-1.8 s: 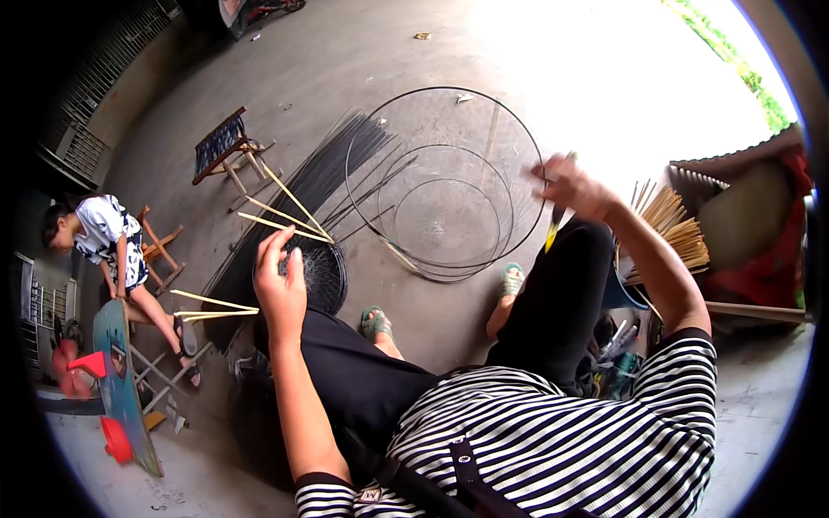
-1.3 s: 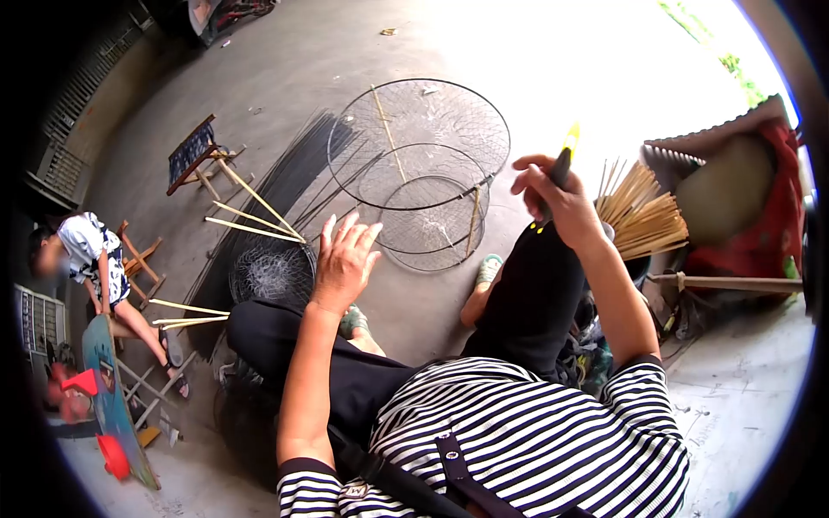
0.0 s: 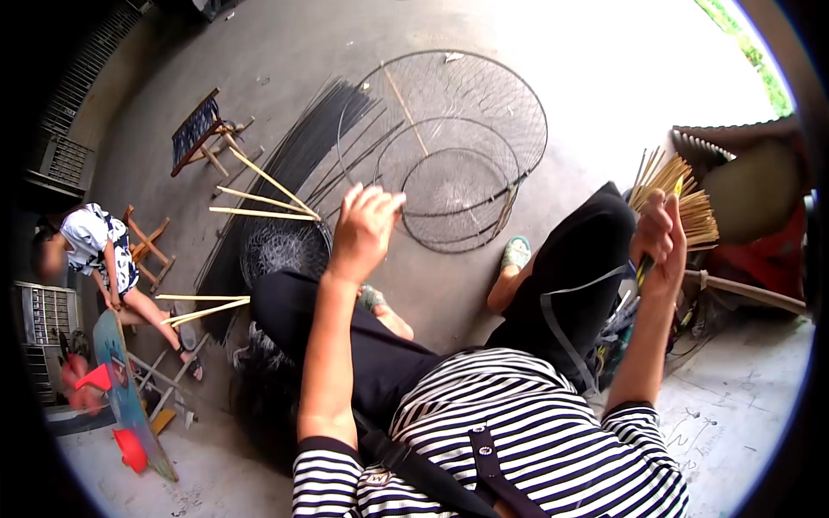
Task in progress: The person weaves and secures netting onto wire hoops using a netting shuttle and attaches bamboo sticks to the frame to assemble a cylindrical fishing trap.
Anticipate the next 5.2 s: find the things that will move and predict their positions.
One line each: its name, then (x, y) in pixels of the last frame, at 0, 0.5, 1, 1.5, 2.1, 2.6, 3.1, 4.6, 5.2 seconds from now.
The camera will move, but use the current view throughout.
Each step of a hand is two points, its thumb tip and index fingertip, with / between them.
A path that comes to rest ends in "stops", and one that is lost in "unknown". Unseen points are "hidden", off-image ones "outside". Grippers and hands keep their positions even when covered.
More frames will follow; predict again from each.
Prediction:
wire hoop fishing trap with netting: (447, 153) (447, 153) (447, 153) (447, 153) (447, 153) (415, 239) stops
yellow netting shuttle with twine: (658, 233) (627, 192) (611, 271) (695, 260) (647, 242) (483, 180) (591, 172) (417, 362) (495, 276)
left hand: (396, 218)/(405, 197) (516, 386)/(552, 330) (283, 359)/(288, 347) (196, 319)/(202, 307) (423, 236)/(405, 205) (329, 241)/(342, 239) (305, 226)/(315, 221) (373, 237)/(391, 240) (409, 242)/(425, 245)
right hand: (679, 200)/(669, 203) (635, 162)/(602, 169) (612, 301)/(597, 295) (689, 255)/(677, 256) (618, 261)/(611, 233) (452, 222)/(456, 177) (556, 164)/(553, 161) (437, 347)/(420, 326) (512, 294)/(510, 267)

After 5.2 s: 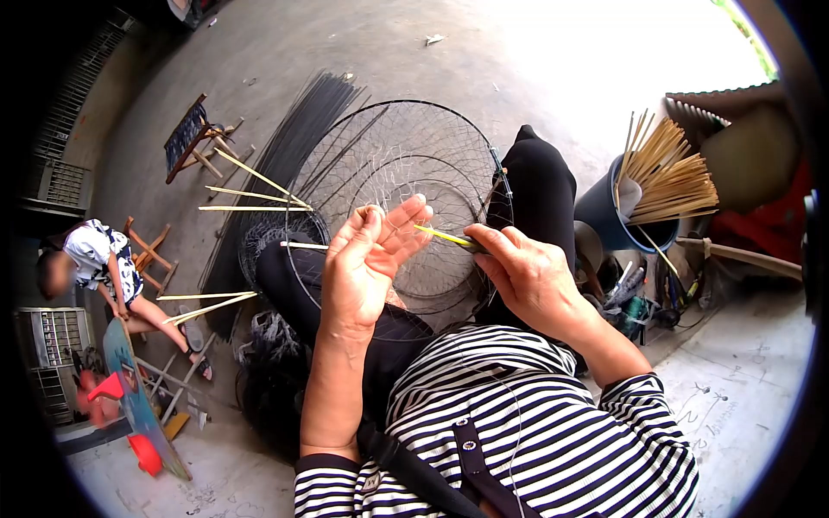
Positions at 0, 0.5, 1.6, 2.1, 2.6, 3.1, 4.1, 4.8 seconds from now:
wire hoop fishing trap with netting: (402, 218) (396, 214) (389, 217) (383, 222) (365, 228) (367, 230) (353, 234) (436, 219)
yellow netting shuttle with twine: (464, 242) (446, 230) (438, 213) (382, 217) (393, 230) (385, 220) (357, 280) (396, 224)
left hand: (371, 213)/(386, 215) (380, 213)/(389, 210) (348, 221)/(368, 205) (349, 225)/(366, 203) (329, 243)/(334, 212) (328, 254)/(338, 227) (300, 205)/(346, 181) (344, 304)/(355, 279)
right hand: (484, 260)/(478, 231) (461, 249)/(459, 225) (465, 234)/(437, 202) (415, 228)/(385, 198) (443, 234)/(389, 216) (407, 232)/(378, 207) (322, 245)/(311, 229) (417, 211)/(422, 210)

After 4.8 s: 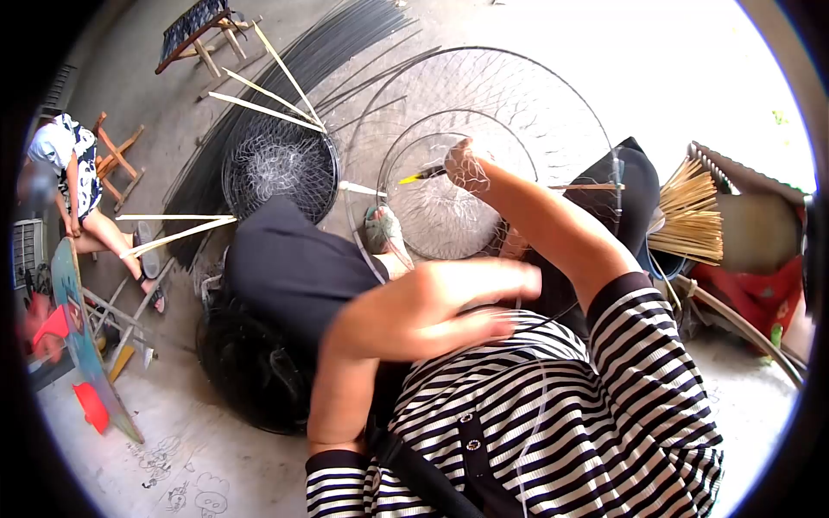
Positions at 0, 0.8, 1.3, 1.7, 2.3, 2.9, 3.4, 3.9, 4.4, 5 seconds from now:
wire hoop fishing trap with netting: (473, 181) (470, 196) (477, 202) (477, 197) (516, 174) (489, 157) (480, 209) (519, 200) (533, 208) (504, 199)
yellow netting shuttle with twine: (427, 174) (326, 185) (361, 205) (351, 212) (503, 165) (617, 227) (654, 255) (703, 314) (515, 336) (536, 315)
left hand: (487, 289)/(492, 253) (324, 176)/(329, 177) (365, 199)/(369, 193) (376, 197)/(377, 199) (487, 278)/(497, 272) (375, 202)/(350, 166) (353, 178)/(338, 128) (540, 249)/(574, 222) (502, 310)/(532, 304) (406, 197)/(440, 185)
right hand: (456, 167)/(461, 167) (389, 186)/(386, 175) (394, 196)/(395, 192) (398, 200)/(400, 194) (554, 154)/(536, 145) (674, 158)/(657, 160) (642, 271)/(637, 243) (702, 307)/(692, 306) (557, 300)/(558, 248) (571, 287)/(575, 273)

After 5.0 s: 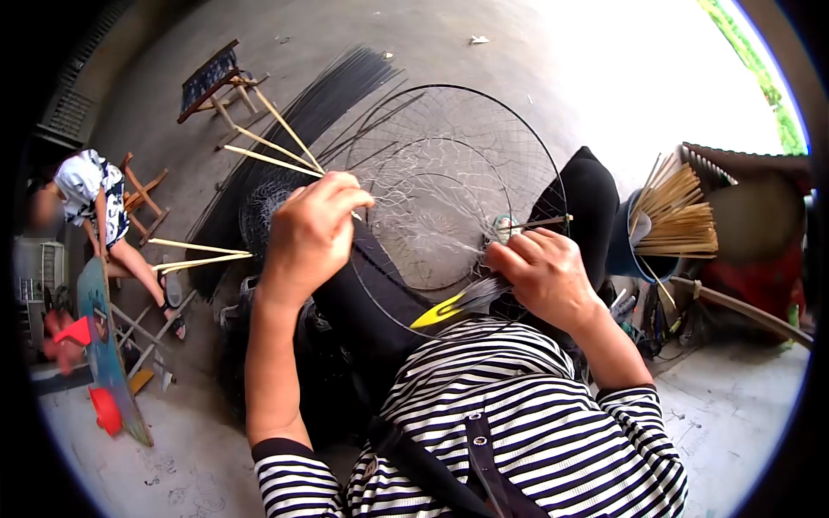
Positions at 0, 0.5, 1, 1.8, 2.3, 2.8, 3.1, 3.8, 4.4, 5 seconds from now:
yellow netting shuttle with twine: (466, 300) (430, 324) (512, 222) (491, 239) (476, 228) (476, 230) (484, 252) (480, 238) (471, 247) (479, 243)
left hand: (347, 211)/(367, 200) (451, 215)/(446, 226) (406, 191)/(450, 186) (439, 200)/(476, 191) (433, 205)/(482, 191) (413, 226)/(430, 221) (402, 229)/(421, 239) (400, 241)/(424, 235) (418, 249)/(440, 229) (393, 247)/(440, 224)
right hand: (500, 275)/(497, 261) (471, 281)/(465, 266) (532, 251)/(530, 222) (523, 259)/(521, 233) (491, 253)/(498, 202) (491, 254)/(487, 215) (501, 264)/(497, 237) (489, 262)/(481, 220) (494, 261)/(475, 231) (519, 247)/(486, 229)

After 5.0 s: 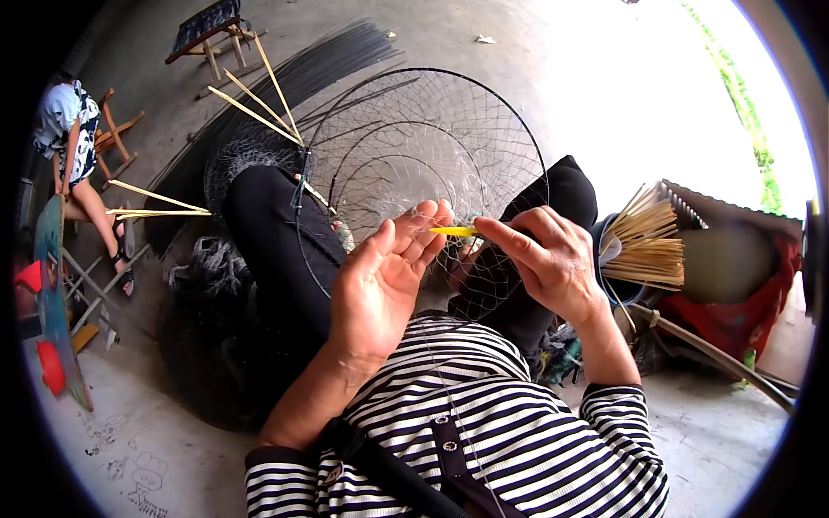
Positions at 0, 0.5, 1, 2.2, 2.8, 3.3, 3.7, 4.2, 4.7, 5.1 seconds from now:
wire hoop fishing trap with netting: (418, 201) (411, 193) (411, 184) (406, 188) (405, 185) (407, 192) (405, 184) (422, 185) stops
yellow netting shuttle with twine: (469, 232) (458, 211) (471, 198) (511, 276) (368, 208) (364, 203) (324, 204) (297, 221) stops
left hand: (379, 219)/(433, 204) (380, 197)/(428, 184) (380, 195)/(427, 184) (365, 118)/(405, 131) (454, 286)/(433, 265) (265, 177)/(277, 180) (314, 193)/(324, 196) (311, 197)/(307, 188) (320, 221)/(319, 216) (320, 219)/(317, 217)
right hand: (508, 244)/(482, 219) (484, 212)/(474, 196) (507, 200)/(488, 182) (408, 284)/(404, 293) (394, 212)/(399, 213) (371, 202)/(375, 202) (340, 212)/(344, 212) (348, 212)/(350, 212) (335, 218)/(336, 215) (333, 217)/(333, 213)

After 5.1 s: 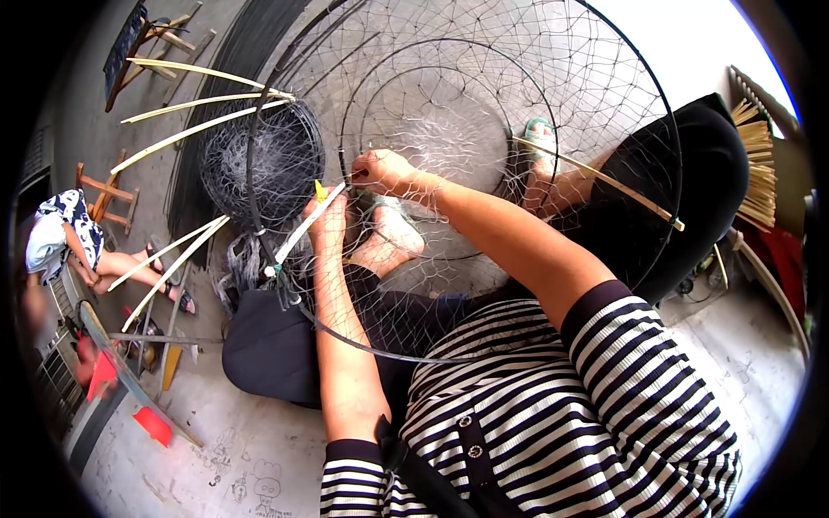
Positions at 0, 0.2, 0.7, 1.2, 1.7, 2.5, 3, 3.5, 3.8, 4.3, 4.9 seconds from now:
wire hoop fishing trap with netting: (456, 158) (457, 158) (437, 205) (434, 274) (475, 197) (711, 119) stops
yellow netting shuttle with twine: (321, 201) (315, 204) (330, 190) (343, 195) (345, 188) (458, 238) (447, 176) (475, 262) (452, 174) (454, 190) (455, 207)
left hand: (342, 192)/(339, 190) (338, 194)/(334, 194) (339, 186)/(341, 187) (349, 193)/(349, 189) (354, 182)/(358, 185) (477, 232)/(476, 235) (475, 219)/(479, 225) (500, 244)/(497, 252) (474, 165)/(473, 170) (485, 176)/(484, 178) (478, 199)/(477, 206)
right hand: (356, 185)/(356, 178) (358, 184)/(358, 177) (395, 211)/(372, 203) (542, 234)/(532, 219) (402, 346)/(380, 321) outside outside unknown

